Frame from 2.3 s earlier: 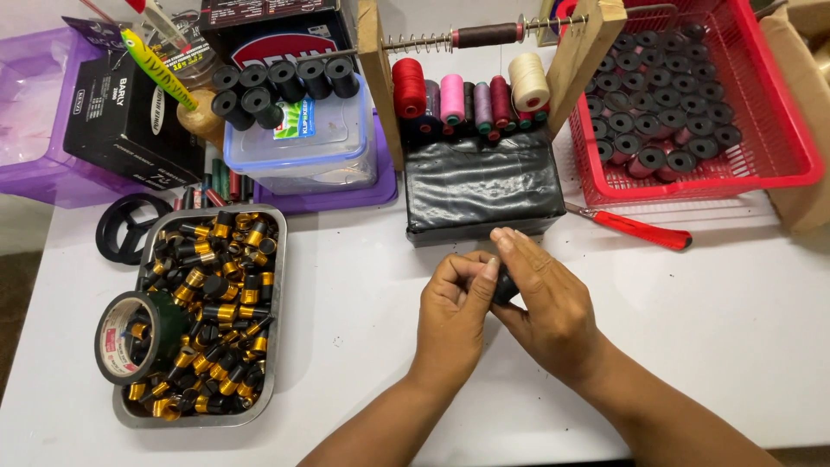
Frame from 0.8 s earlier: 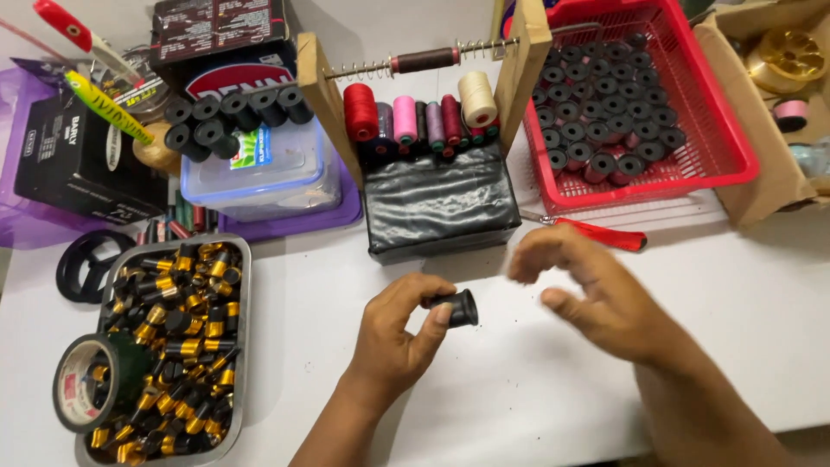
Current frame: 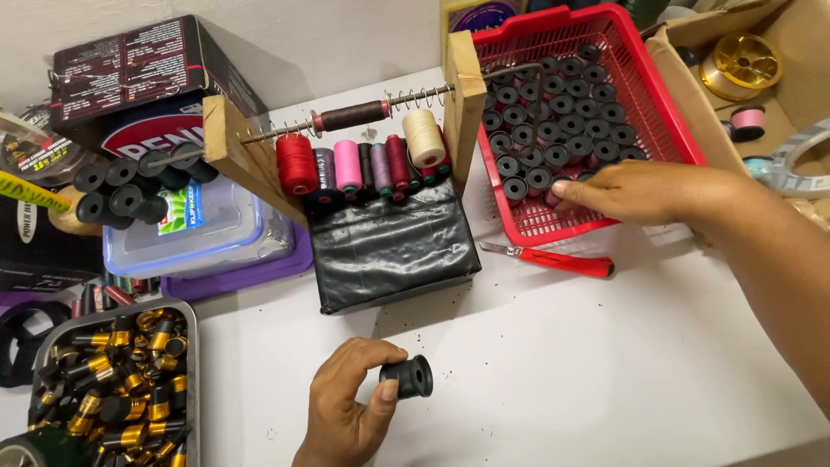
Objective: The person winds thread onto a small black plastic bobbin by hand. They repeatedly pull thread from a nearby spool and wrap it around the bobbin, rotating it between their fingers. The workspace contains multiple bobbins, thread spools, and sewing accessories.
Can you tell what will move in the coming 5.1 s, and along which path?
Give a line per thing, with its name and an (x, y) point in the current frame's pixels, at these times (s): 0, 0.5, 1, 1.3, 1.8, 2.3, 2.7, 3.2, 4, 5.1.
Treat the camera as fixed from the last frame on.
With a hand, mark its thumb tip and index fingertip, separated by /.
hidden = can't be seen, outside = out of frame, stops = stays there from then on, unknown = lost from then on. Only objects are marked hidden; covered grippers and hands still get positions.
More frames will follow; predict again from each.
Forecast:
small black plastic bobbin: (407, 377) (412, 384) (413, 384) (414, 381) (414, 380) (415, 373) (411, 364) (404, 350) (437, 396) (505, 262)
left hand: (392, 382)/(402, 361) (396, 387)/(406, 367) (397, 386)/(406, 365) (399, 383)/(409, 364) (400, 382)/(409, 364) (399, 374)/(411, 357) (396, 364)/(407, 348) (391, 353)/(400, 334) (400, 449)/(400, 344) (426, 352)/(423, 339)
right hand: (557, 188)/(552, 209) (572, 163)/(564, 197) (568, 180)/(578, 192) (567, 180)/(574, 198) (621, 124)/(604, 164) (569, 185)/(573, 213) (677, 107)/(639, 140) (476, 381)/(445, 309) (451, 408)/(443, 382) (531, 264)/(524, 241)

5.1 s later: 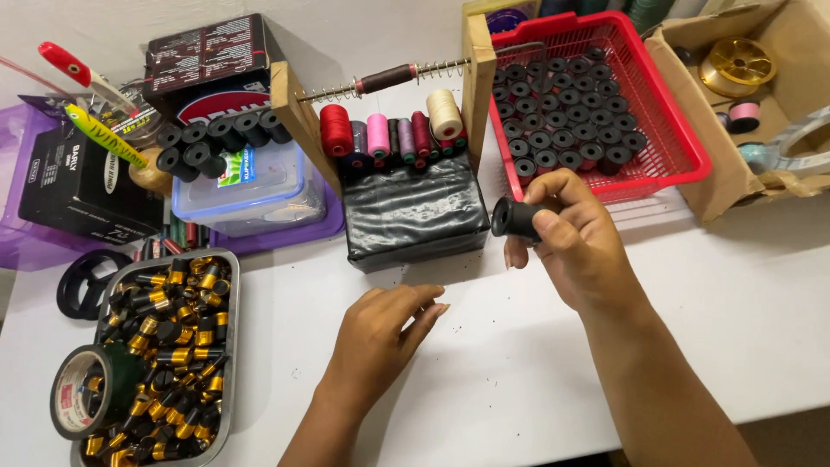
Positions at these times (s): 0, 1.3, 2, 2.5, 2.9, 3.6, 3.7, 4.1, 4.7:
small black plastic bobbin: (516, 219) (457, 258) (443, 279) (470, 237) (444, 270) (438, 304) (440, 308) (465, 311) (523, 214)
left hand: (441, 307)/(439, 294) (364, 308)/(368, 316) (343, 298)/(351, 303) (384, 328)/(383, 335) (369, 320)/(372, 321) (326, 267)/(335, 268) (329, 263)/(336, 264) (359, 263)/(362, 264) (448, 303)/(441, 288)
right hand: (538, 217)/(533, 203) (465, 264)/(456, 245) (447, 288)/(437, 269) (481, 216)/(480, 239) (447, 263)/(454, 263) (445, 310)/(432, 289) (447, 314)/(433, 292) (478, 314)/(459, 291) (547, 208)/(531, 197)

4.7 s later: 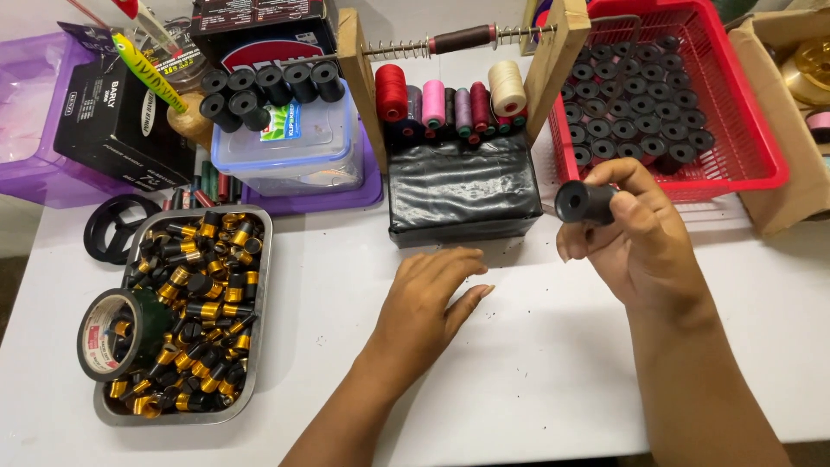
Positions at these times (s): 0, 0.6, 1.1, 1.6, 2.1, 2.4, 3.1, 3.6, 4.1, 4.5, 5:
small black plastic bobbin: (585, 204) (562, 194) (515, 227) (483, 269) (482, 286) (488, 292) (554, 304) (624, 254) (607, 177) (580, 181) (549, 196)
left hand: (488, 288)/(482, 272) (501, 305)/(498, 308) (468, 294)/(468, 295) (422, 258)/(425, 257) (420, 251)/(422, 247) (424, 249)/(425, 246) (462, 277)/(446, 278) (469, 273)/(464, 245) (488, 296)/(482, 299) (498, 307)/(490, 310) (491, 303)/(483, 309)
right hand: (616, 200)/(595, 187) (585, 188)/(575, 181) (526, 227)/(525, 213) (495, 280)/(480, 254) (490, 296)/(477, 276) (494, 301)/(484, 289) (585, 302)/(579, 291) (662, 253)/(652, 236) (629, 187)/(631, 162) (604, 183)/(602, 167) (563, 197)/(562, 181)

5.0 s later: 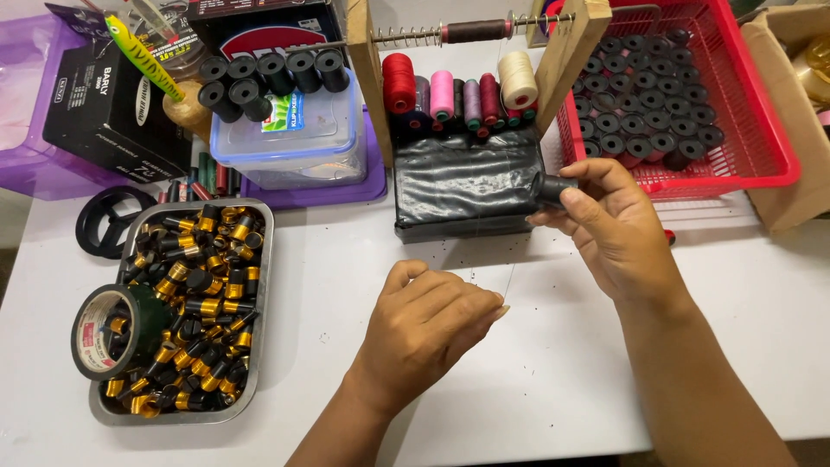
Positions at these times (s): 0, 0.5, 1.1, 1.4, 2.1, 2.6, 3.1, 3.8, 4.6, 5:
small black plastic bobbin: (554, 191) (508, 221) (481, 272) (480, 278) (484, 300) (566, 285) (576, 205) (547, 210) (525, 240) (523, 271)
left hand: (497, 299)/(490, 305) (457, 284)/(459, 281) (421, 251)/(421, 248) (410, 238)/(410, 235) (427, 239)/(425, 237) (456, 267)/(453, 265) (496, 298)/(496, 284) (498, 314)/(489, 320) (448, 190)/(438, 195) (452, 176)/(444, 175)
right hand: (569, 192)/(568, 176) (514, 230)/(514, 208) (488, 282)/(482, 267) (487, 287)/(479, 272) (492, 314)/(484, 295) (604, 290)/(587, 262) (604, 199)/(597, 186) (563, 204)/(563, 193) (534, 256)/(523, 231) (536, 298)/(528, 266)

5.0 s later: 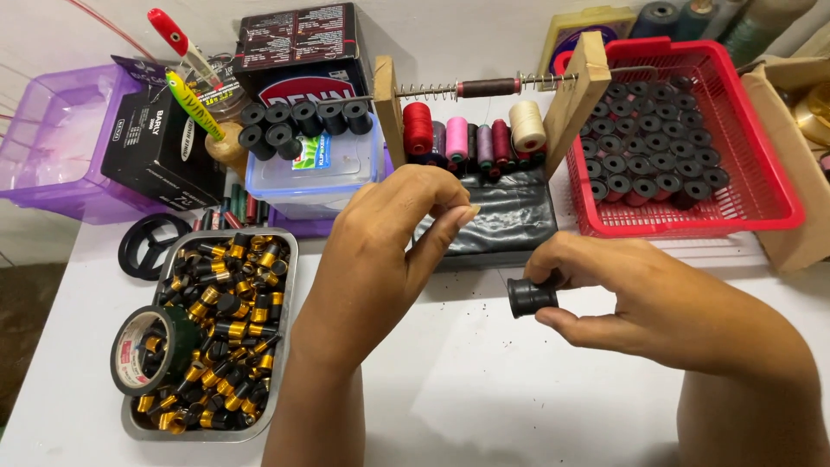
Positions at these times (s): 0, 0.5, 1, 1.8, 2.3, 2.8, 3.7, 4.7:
small black plastic bobbin: (532, 297) (566, 321) (614, 251) (541, 249) (513, 272) (504, 291) (507, 298) (568, 230)
left hand: (466, 210)/(459, 209) (476, 212)/(468, 209) (514, 276)/(511, 279) (508, 301)/(498, 304) (482, 274)/(474, 280) (470, 257)/(466, 257) (475, 259)/(466, 264) (512, 305)/(510, 299)
right hand: (544, 323)/(537, 293) (581, 355)/(575, 317) (640, 256)/(633, 227) (552, 247)/(548, 239) (518, 271)/(515, 264) (503, 296)/(498, 278) (514, 308)/(505, 288) (585, 234)/(582, 219)

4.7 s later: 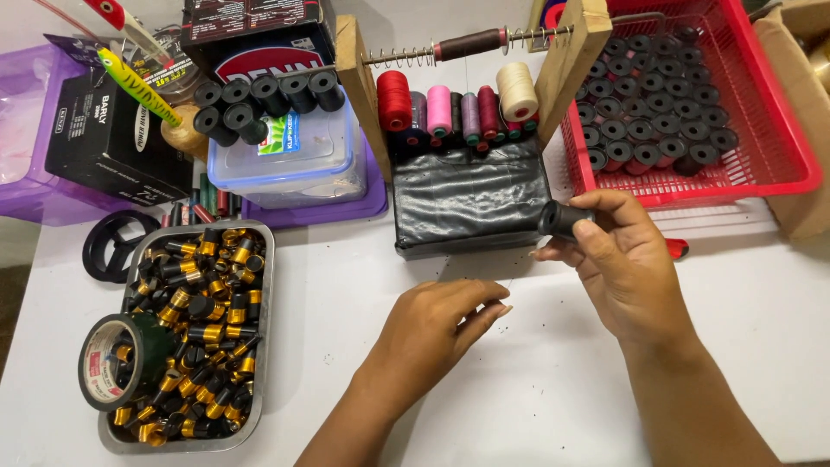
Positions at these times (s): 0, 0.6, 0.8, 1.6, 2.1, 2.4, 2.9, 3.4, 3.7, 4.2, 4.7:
small black plastic bobbin: (564, 221) (519, 250) (508, 261) (492, 294) (514, 302) (546, 291) (554, 239) (528, 249) (504, 274) (497, 293) (512, 301)
left hand: (505, 309)/(502, 301) (483, 297)/(483, 297) (471, 285)/(468, 288) (446, 259)/(445, 255) (454, 262)/(452, 263) (482, 289)/(469, 288) (505, 311)/(499, 302) (496, 309)/(488, 315) (468, 286)/(464, 292) (451, 263)/(449, 267) (461, 268)/(459, 271)
right hand: (584, 225)/(579, 207) (522, 262)/(522, 238) (510, 274)/(507, 250) (503, 299)/(494, 281) (534, 304)/(527, 289) (571, 289)/(562, 272) (579, 235)/(570, 220) (537, 249)/(538, 233) (510, 278)/(513, 263) (504, 298)/(502, 281) (528, 303)/(521, 284)

